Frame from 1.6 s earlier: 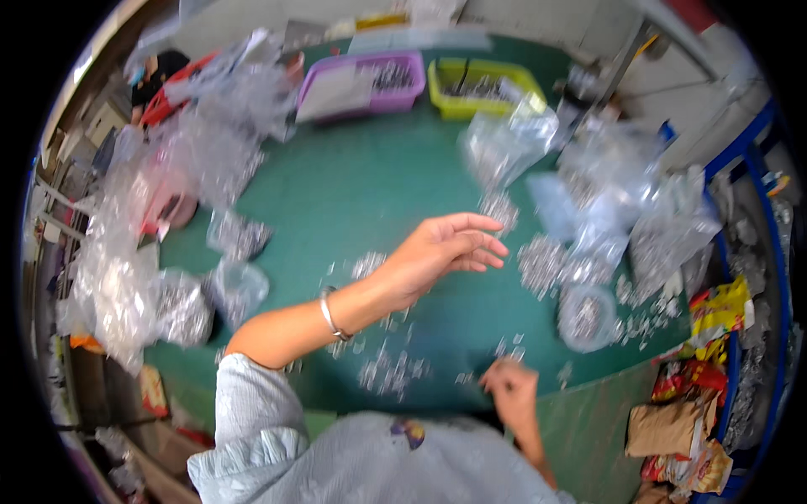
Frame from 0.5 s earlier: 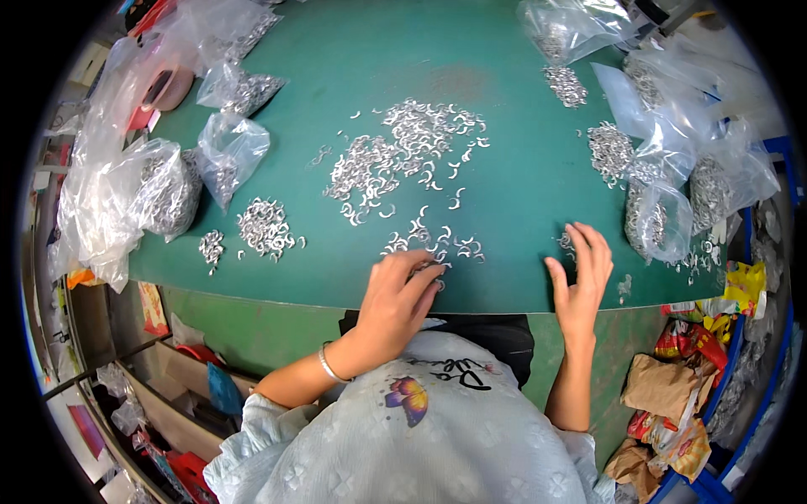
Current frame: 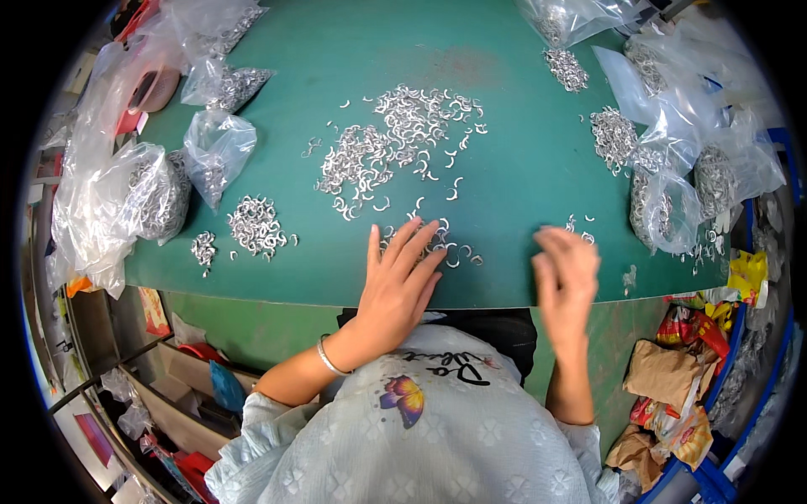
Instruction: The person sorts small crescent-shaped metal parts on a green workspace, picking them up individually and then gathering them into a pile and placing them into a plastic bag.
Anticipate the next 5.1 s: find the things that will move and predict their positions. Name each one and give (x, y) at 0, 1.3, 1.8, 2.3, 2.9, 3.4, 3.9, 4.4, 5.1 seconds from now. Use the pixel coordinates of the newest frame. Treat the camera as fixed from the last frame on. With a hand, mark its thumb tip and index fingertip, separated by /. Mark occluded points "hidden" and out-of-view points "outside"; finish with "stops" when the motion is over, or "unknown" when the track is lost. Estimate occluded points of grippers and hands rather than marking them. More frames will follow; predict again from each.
left hand: (435, 278)/(446, 254) (425, 273)/(439, 262) (426, 272)/(439, 261) (423, 273)/(439, 260) (421, 273)/(438, 260) (421, 273)/(437, 259) (419, 273)/(437, 262) (419, 273)/(436, 260) (440, 278)/(456, 267)
right hand: (541, 261)/(544, 241) (597, 248)/(590, 245) (592, 247)/(588, 246) (604, 240)/(605, 232) (597, 240)/(596, 230) (598, 240)/(601, 235) (580, 249)/(583, 240) stops

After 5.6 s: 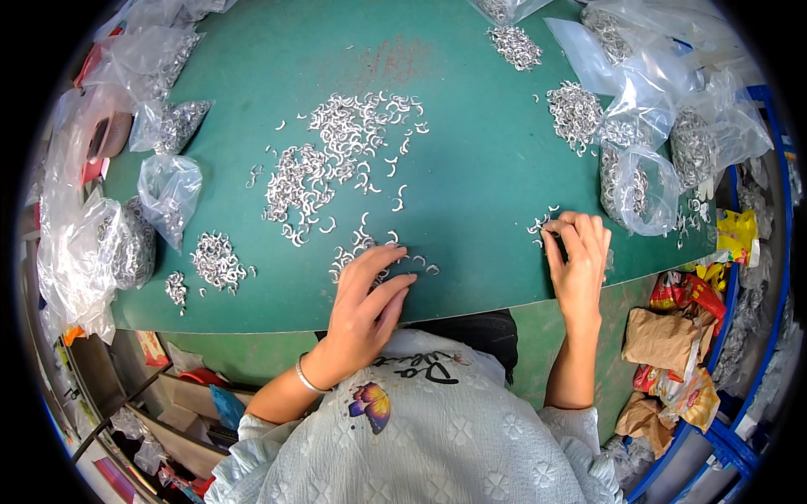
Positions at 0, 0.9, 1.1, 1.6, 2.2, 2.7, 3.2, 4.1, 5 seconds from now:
left hand: (397, 291)/(409, 278) (395, 289)/(406, 276) (392, 289)/(403, 275) (387, 287)/(398, 274) (391, 290)/(401, 276) (392, 290)/(404, 275) (378, 296)/(383, 275) (391, 296)/(395, 275) (394, 281)/(393, 263)
right hand: (546, 235)/(552, 229) (552, 207)/(560, 205) (551, 96)/(558, 94) (560, 167)/(558, 157) (539, 143)/(555, 114) (553, 250)/(550, 217) (499, 278)/(497, 242) (448, 294)/(439, 260) (458, 265)/(447, 247)

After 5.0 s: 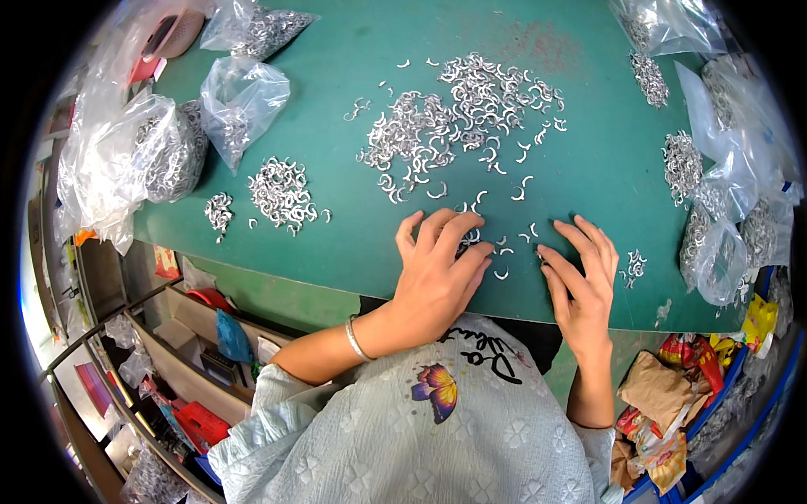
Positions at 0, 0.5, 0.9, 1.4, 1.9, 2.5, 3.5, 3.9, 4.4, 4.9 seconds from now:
small pile of crescent metal parts: (469, 234) (465, 236) (451, 233) (450, 242) stops
handful of crescent metal parts: hidden hidden (500, 269) (522, 277) (525, 278) (529, 279) (482, 312) (480, 311) stops
left hand: (480, 267)/(488, 250) (476, 277)/(507, 256) (481, 289)/(497, 267) (511, 321)/(522, 300) (486, 335)/(497, 324) (486, 333)/(497, 322) (495, 288)/(523, 303) (492, 289)/(514, 293) (481, 285)/(498, 296) (481, 284)/(498, 291)
right hand: (546, 270)/(545, 250) (562, 289)/(562, 269) (536, 297)/(547, 265) (528, 298)/(535, 272) (518, 255)/(508, 230) (691, 180)/(694, 174) (522, 291)/(524, 250) (569, 286)/(586, 243) (523, 296)/(531, 246) (559, 284)/(567, 246)

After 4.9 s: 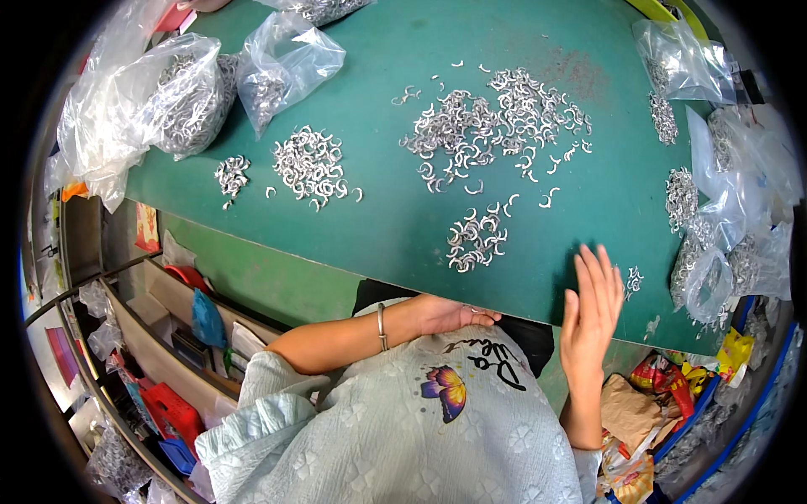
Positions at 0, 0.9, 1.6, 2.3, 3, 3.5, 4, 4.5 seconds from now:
handful of crescent metal parts: (477, 310) (479, 311) (465, 320) (454, 336) (442, 297) (431, 260) (428, 263) (452, 275)
left hand: (487, 287)/(502, 295) (484, 282)/(503, 293) (479, 285)/(502, 311) (469, 323)/(487, 330) (452, 262)/(454, 248) (433, 253)/(443, 247) (429, 249)/(462, 232) (449, 268)/(477, 242)
right hand: (567, 291)/(578, 257) (543, 286)/(548, 254) (486, 337)/(487, 319) (492, 301)/(497, 283) (492, 266)/(493, 255) (499, 274)/(498, 256) (522, 267)/(521, 261) (477, 275)/(470, 247)

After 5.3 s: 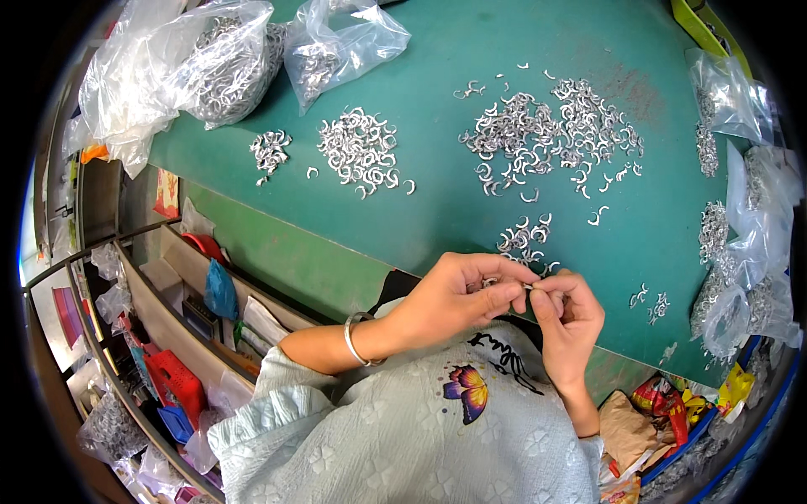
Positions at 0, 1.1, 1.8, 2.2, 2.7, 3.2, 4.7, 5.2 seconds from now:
handful of crescent metal parts: (483, 285) (483, 301) (497, 315) (472, 261) (493, 246) (512, 233) hidden (470, 232)
left hand: (518, 286)/(536, 281) (515, 316)/(525, 306) (518, 331)/(522, 326) (498, 264)/(500, 260) (515, 236)/(519, 218) (514, 238)/(516, 227) (513, 238)/(511, 225) (490, 213)/(497, 216)
right hand: (525, 294)/(532, 288) (526, 310)/(531, 293) (536, 327)/(551, 326) (636, 294)/(639, 292) (540, 240)/(550, 232) (585, 247)/(578, 234) (552, 262)/(558, 254) (522, 257)/(528, 238)

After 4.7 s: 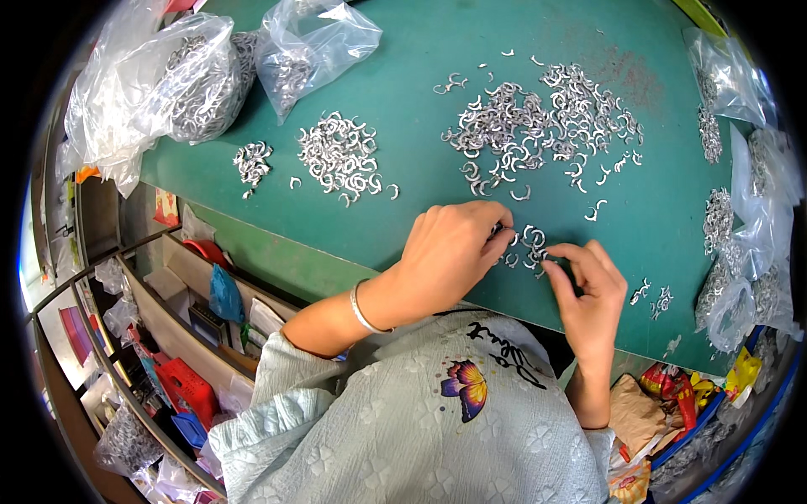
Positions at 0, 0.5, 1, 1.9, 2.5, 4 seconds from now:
small pile of crescent metal parts: (527, 248) (513, 246) (508, 242) (535, 249) stops
handful of crescent metal parts: hidden (458, 236) hidden hidden (428, 258) (435, 251)
left hand: (506, 236)/(504, 223) (478, 215)/(486, 218) (482, 254)/(480, 235) (484, 263)/(487, 248) (424, 233)/(420, 251) (445, 217)/(469, 240)
right hand: (548, 260)/(554, 251) (516, 256)/(521, 237) (515, 252)/(521, 245) (546, 254)/(552, 248) (581, 257)/(570, 254) (529, 242)/(529, 235)

